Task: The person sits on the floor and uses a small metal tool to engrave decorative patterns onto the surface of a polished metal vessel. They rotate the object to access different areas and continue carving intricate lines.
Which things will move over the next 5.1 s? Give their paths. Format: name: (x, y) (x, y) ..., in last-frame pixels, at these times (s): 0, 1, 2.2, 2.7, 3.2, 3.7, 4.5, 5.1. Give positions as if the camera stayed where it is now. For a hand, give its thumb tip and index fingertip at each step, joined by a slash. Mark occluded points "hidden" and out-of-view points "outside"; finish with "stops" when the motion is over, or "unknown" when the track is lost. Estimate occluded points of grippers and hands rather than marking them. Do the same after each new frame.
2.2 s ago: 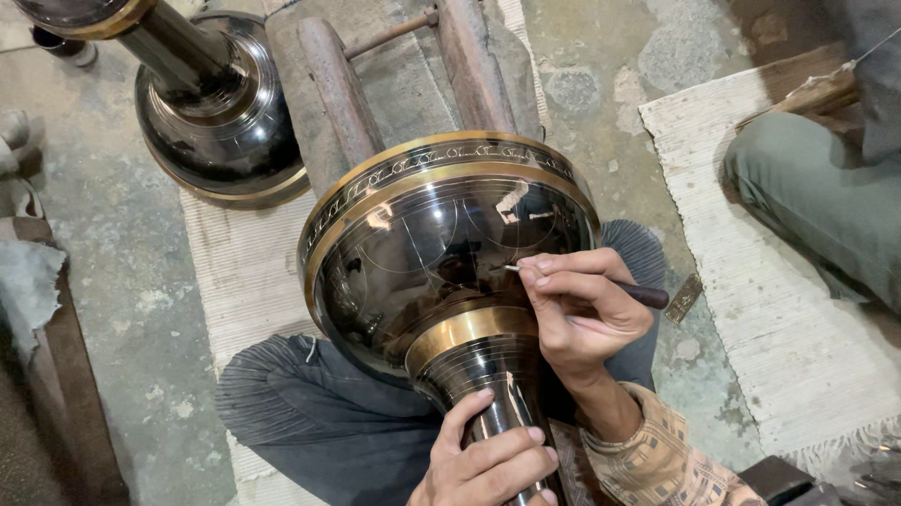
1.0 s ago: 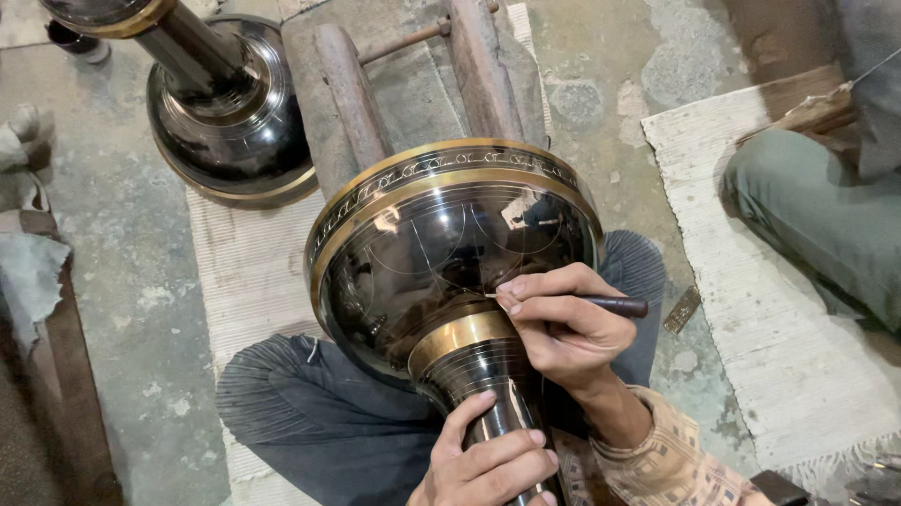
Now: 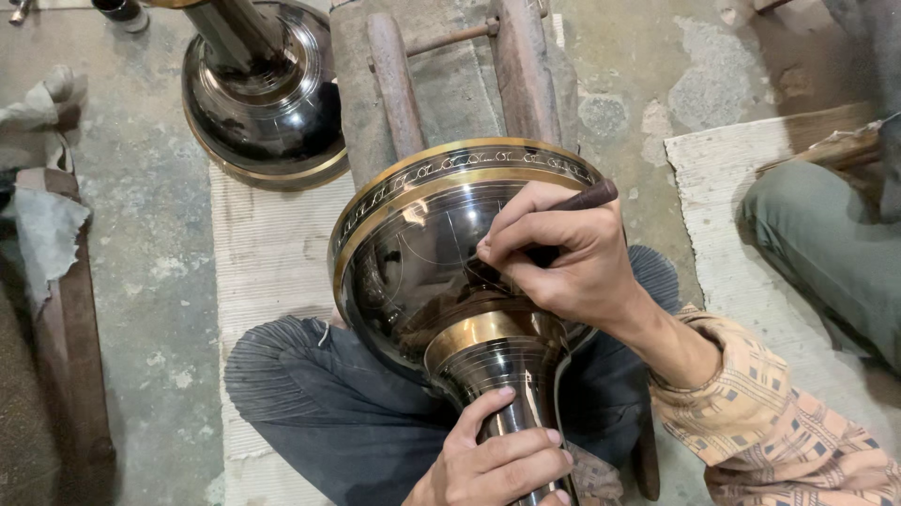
dark-handled engraving tool: (546, 225) (543, 218) (541, 222) (551, 228) (557, 231) (573, 240) (635, 274) (632, 283)
left hand: (568, 485)/(561, 471) (566, 484)/(561, 471) (563, 484)/(559, 496) (564, 486)/(561, 474) (560, 485)/(557, 500) (560, 489)/(557, 490) (566, 488)/(562, 468) (568, 483)/(568, 477)
right hand: (494, 248)/(491, 252) (520, 261)/(507, 267) (512, 263)/(505, 267) (518, 271)/(514, 276) (520, 274)/(520, 279) (535, 283)/(536, 289) (571, 262)/(586, 261) (569, 260)/(582, 262)

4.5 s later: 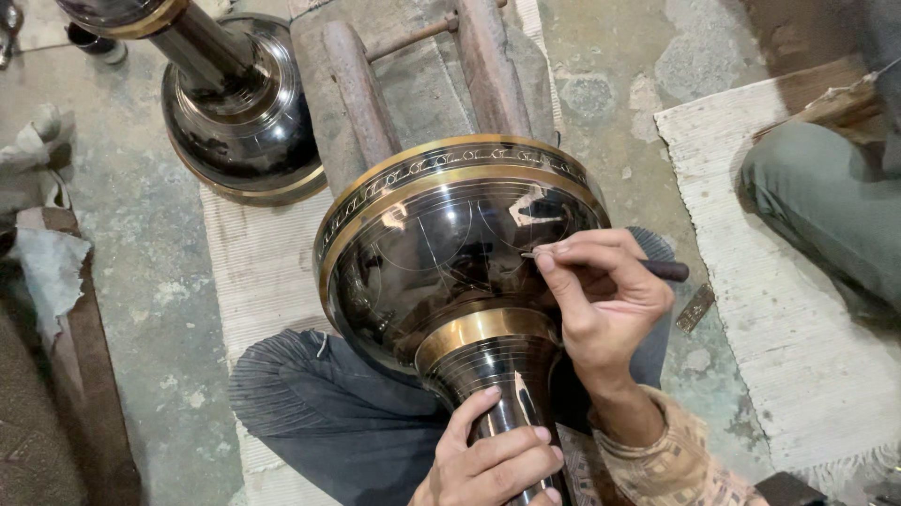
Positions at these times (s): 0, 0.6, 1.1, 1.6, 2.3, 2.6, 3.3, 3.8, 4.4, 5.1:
dark-handled engraving tool: (608, 263) (606, 272) (604, 279) (599, 281) (587, 291) (588, 291) (587, 294) (577, 299) (623, 289) (648, 204)
left hand: (557, 483)/(551, 464) (560, 478)/(559, 472) (562, 482)/(558, 466) (562, 479)/(561, 467) (560, 480)/(559, 468) (561, 480)/(560, 470) (562, 484)/(561, 471) (564, 482)/(562, 466) (559, 489)/(559, 476) (551, 477)/(548, 488)
right hand: (544, 254)/(558, 253) (541, 253)/(553, 254) (539, 260)/(549, 264) (532, 266)/(543, 270) (520, 281)/(528, 287) (521, 277)/(529, 280) (518, 282)/(526, 288) (512, 290)/(515, 294) (608, 259)/(594, 250) (592, 218)/(608, 157)

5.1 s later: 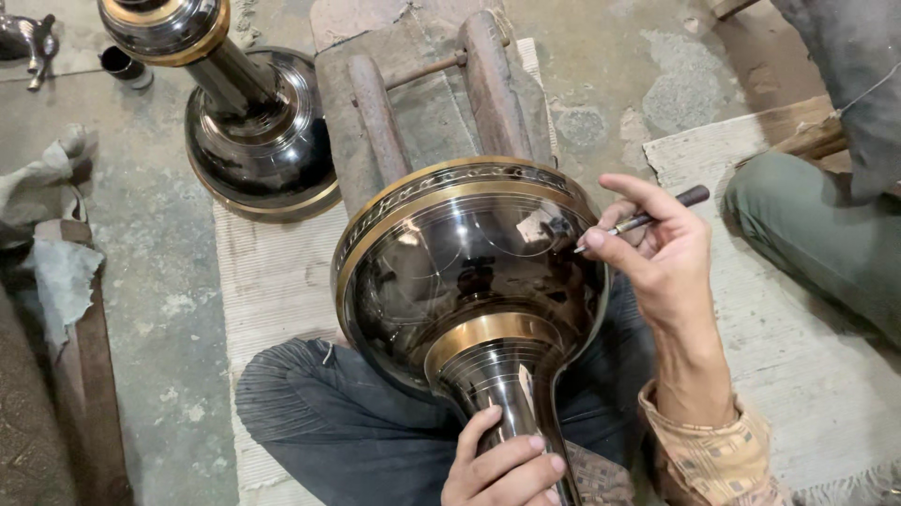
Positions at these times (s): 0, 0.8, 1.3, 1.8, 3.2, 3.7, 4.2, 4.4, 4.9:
dark-handled engraving tool: (641, 221) (586, 226) (589, 228) (591, 236) (597, 266) (596, 272) (596, 286) (594, 293) (591, 302)
left hand: (552, 482)/(549, 493) (558, 488)/(551, 473) stops
right hand: (589, 234)/(603, 178) (525, 235)/(531, 230) (526, 235)/(532, 238) (528, 244)/(535, 247) (531, 265)/(540, 273) (531, 271)/(541, 282) (531, 284)/(541, 293) (531, 293)/(541, 302) (531, 305)/(540, 313)

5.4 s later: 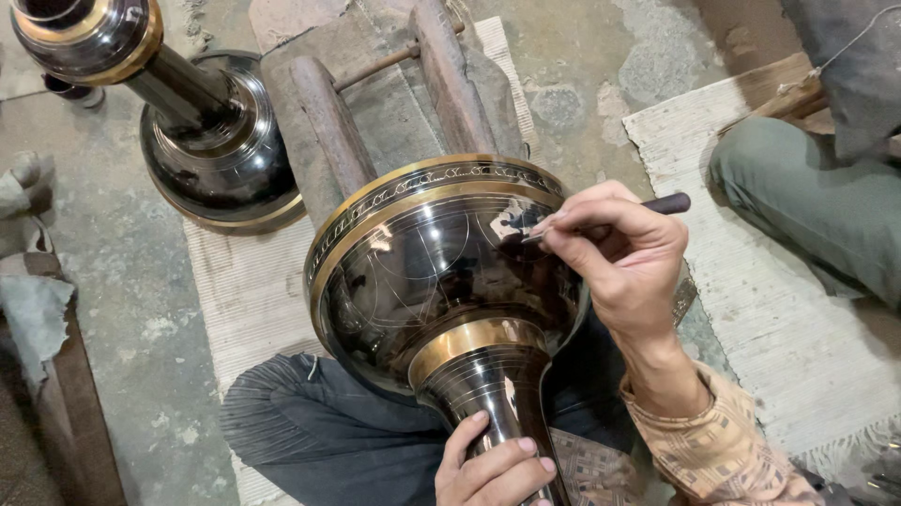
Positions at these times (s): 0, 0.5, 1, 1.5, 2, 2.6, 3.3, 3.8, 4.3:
dark-handled engraving tool: (608, 221) (507, 230) (501, 233) (500, 234) (499, 232) (507, 237) (513, 244) (525, 247) (535, 246)
left hand: (548, 487)/(545, 476) (550, 487)/(549, 478) (554, 489)/(557, 488) (557, 489)/(561, 490) (555, 489)/(558, 493) (554, 487)/(558, 494) (552, 493)/(555, 493) (552, 490)/(556, 492) (546, 486)/(547, 496)
right hand: (548, 234)/(555, 226) (461, 262)/(461, 255) (461, 263)/(454, 262) (476, 262)/(463, 272) (475, 266)/(467, 276) (481, 275)/(478, 282) (474, 287)/(484, 291) (491, 288)/(499, 295) (505, 288)/(510, 298)

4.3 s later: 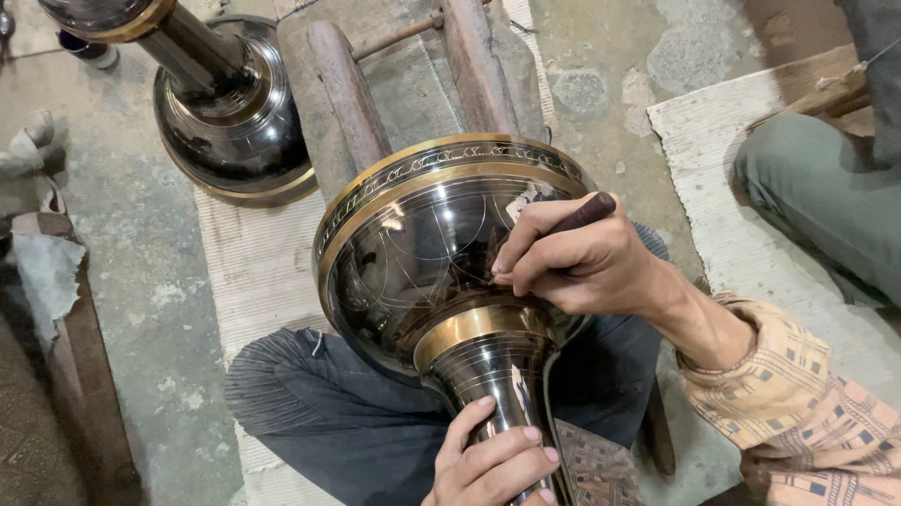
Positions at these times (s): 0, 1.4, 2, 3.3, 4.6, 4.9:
dark-handled engraving tool: (553, 236) (615, 275) (614, 279) (607, 289) (590, 298) (584, 299)
left hand: (549, 480)/(550, 490) (546, 485)/(549, 472) (507, 464)/(522, 438) (411, 227)/(434, 184) unknown
right hand: (518, 278)/(524, 289) (563, 257)/(572, 258) (561, 262)/(570, 268) (550, 273)/(559, 280) (533, 285)/(543, 295) (527, 288)/(534, 300)

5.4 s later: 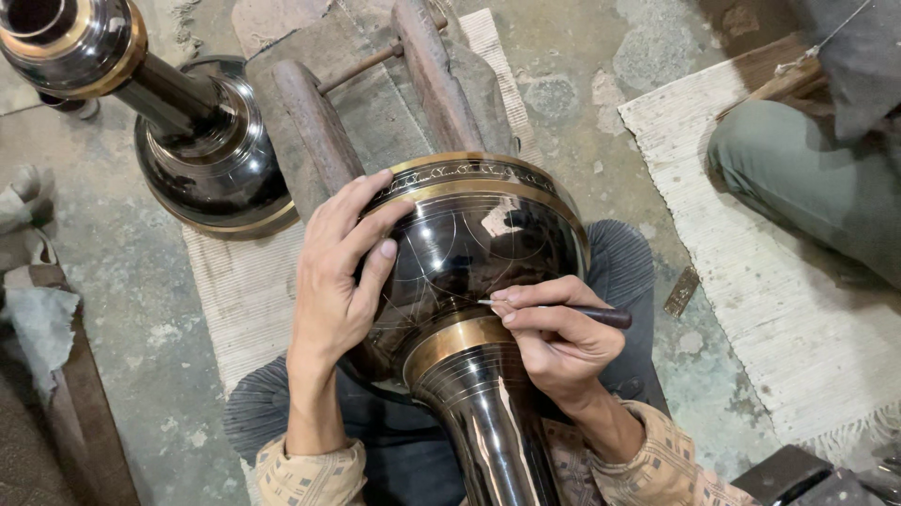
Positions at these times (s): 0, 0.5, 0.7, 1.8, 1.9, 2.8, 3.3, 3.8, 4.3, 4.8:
dark-handled engraving tool: (559, 311) (548, 250) (528, 229) (500, 229) (499, 230) (498, 230) (506, 237) (515, 238) (527, 242) (534, 245)
left hand: (394, 242)/(407, 200) (460, 176)/(424, 162) (469, 174)/(419, 174) (435, 205)/(460, 183) (433, 207)/(461, 184) (430, 219)/(464, 210) stops
right hand: (505, 305)/(509, 316) (498, 274)/(506, 277) (490, 267)/(486, 266) (462, 262)/(456, 264) (461, 263)/(456, 265) (466, 267)/(467, 277) (469, 276)/(474, 283) (483, 280)/(487, 286) (486, 287)/(496, 290) (499, 291)/(509, 299)

